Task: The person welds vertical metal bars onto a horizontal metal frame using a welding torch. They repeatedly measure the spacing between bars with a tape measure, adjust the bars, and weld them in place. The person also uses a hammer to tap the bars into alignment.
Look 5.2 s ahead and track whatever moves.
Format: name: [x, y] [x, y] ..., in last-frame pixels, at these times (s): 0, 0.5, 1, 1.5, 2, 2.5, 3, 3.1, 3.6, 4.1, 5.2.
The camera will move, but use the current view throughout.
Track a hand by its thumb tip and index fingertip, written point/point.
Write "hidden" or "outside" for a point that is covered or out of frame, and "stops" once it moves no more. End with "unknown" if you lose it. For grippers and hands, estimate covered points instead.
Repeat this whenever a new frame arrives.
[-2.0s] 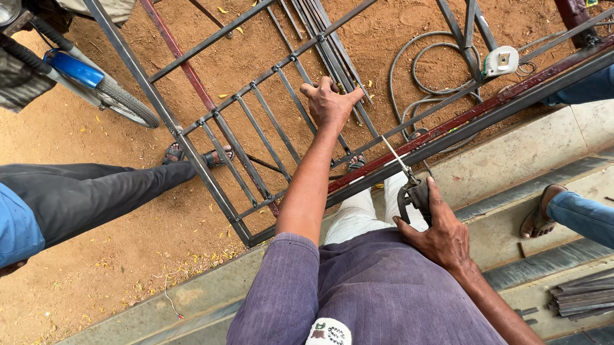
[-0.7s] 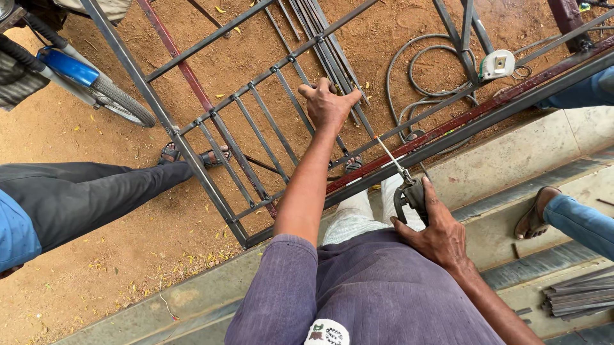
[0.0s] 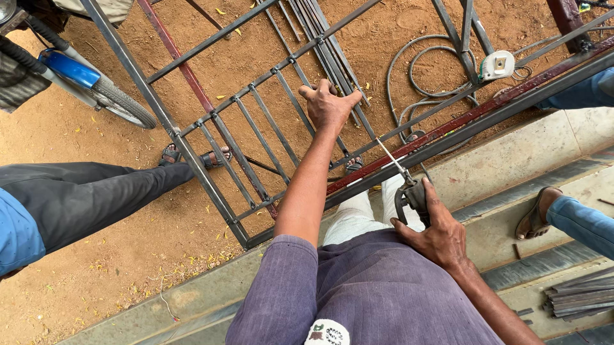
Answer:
black welding electrode holder with rod: [414, 196] [425, 191] [407, 195] [430, 188] [412, 196] [410, 196] [408, 198] [403, 201] [409, 197] stops
right hand: [396, 224]/[427, 177] [403, 220]/[433, 171] [400, 224]/[418, 177] [414, 211]/[446, 168] [395, 223]/[422, 178] [394, 225]/[421, 180] [394, 226]/[416, 181] [397, 229]/[413, 184] [399, 224]/[420, 181] stops

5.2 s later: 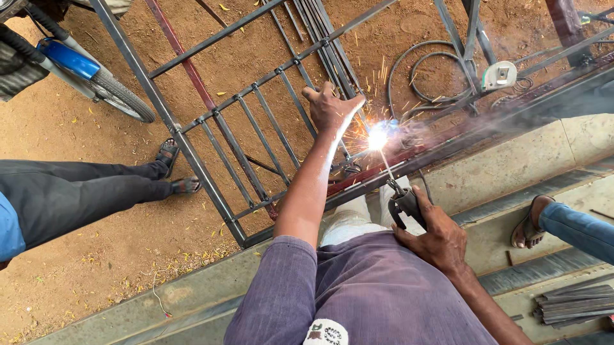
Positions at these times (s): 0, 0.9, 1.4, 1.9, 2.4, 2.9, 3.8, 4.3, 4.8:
black welding electrode holder with rod: [407, 202] [411, 197] [410, 197] [463, 190] [545, 177] [605, 117] [607, 80] outside outside
left hand: [362, 98]/[332, 93] [362, 96]/[332, 90] [364, 95]/[333, 92] [365, 96]/[334, 89] [366, 94]/[339, 89] [332, 111]/[309, 105] [329, 111]/[303, 102] [353, 98]/[329, 100] [350, 95]/[330, 94]
right hand: [394, 228]/[417, 184] [397, 225]/[422, 182] [398, 225]/[422, 179] [428, 209]/[475, 174] [512, 183]/[535, 185] [546, 130]/[585, 123] [564, 86]/[595, 79] [597, 87]/outside [538, 114]/[565, 103]

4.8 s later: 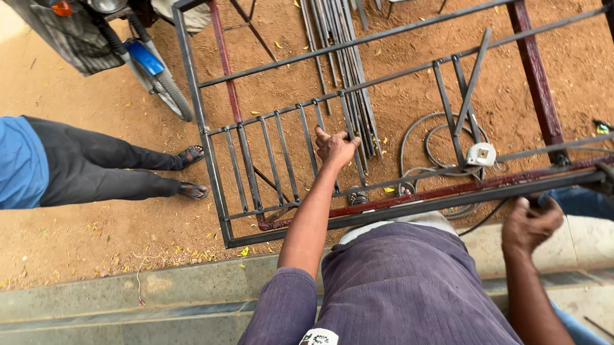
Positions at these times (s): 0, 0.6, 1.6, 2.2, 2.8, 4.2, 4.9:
white and green tape measure: [481, 155] [481, 155] [458, 140] [349, 173] [302, 198] [306, 200] [342, 202]
short gray metal bar: [473, 81] [473, 81] [473, 81] [490, 72] [384, 207] [379, 208] [330, 174]
left hand: [359, 140]/[344, 135] [358, 141]/[343, 137] [396, 154]/[369, 144] [332, 172]/[348, 170] [301, 191]/[313, 189] [306, 191]/[322, 195] [333, 188]/[352, 186]
right hand: [523, 202]/[548, 199] [463, 170]/[489, 139] [440, 154]/[448, 140] [476, 104]/[484, 101] [389, 210]/[389, 195] [385, 205]/[384, 198] [356, 216]/[359, 183]

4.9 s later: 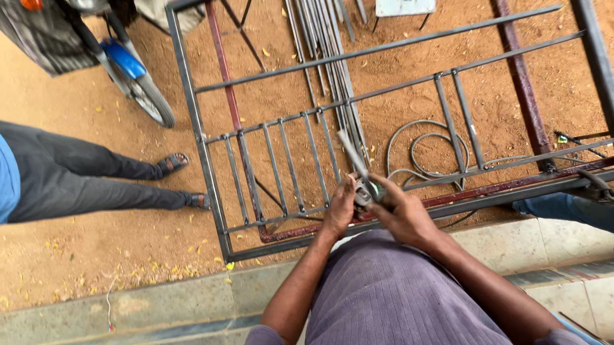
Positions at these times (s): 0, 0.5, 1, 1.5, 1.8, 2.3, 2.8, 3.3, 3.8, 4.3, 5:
white and green tape measure: [366, 194] [390, 172] [475, 175] [456, 195] [456, 190] [469, 186] [489, 186] [487, 189] [486, 193] [466, 104] [451, 102]
short gray metal bar: [357, 163] [383, 200] [371, 144] [369, 144] [369, 142] [368, 143] [366, 144] stops
left hand: [347, 180]/[363, 179] [379, 161]/[388, 155] [377, 141]/[373, 148] [378, 145]/[362, 144] [378, 143]/[365, 145] [378, 144]/[364, 145] [375, 146]/[365, 151] [373, 150]/[361, 155] [374, 153]/[361, 157] [375, 154]/[363, 158] [377, 157]/[365, 162]
right hand: [372, 209]/[374, 175] [387, 176]/[390, 157] [485, 168]/[483, 161] [459, 190]/[457, 181] [458, 185]/[457, 178] [477, 175]/[469, 168] [508, 180]/[471, 162] [594, 202]/[554, 228] [519, 186]/[495, 201] [450, 113]/[450, 107] [440, 108]/[439, 108]

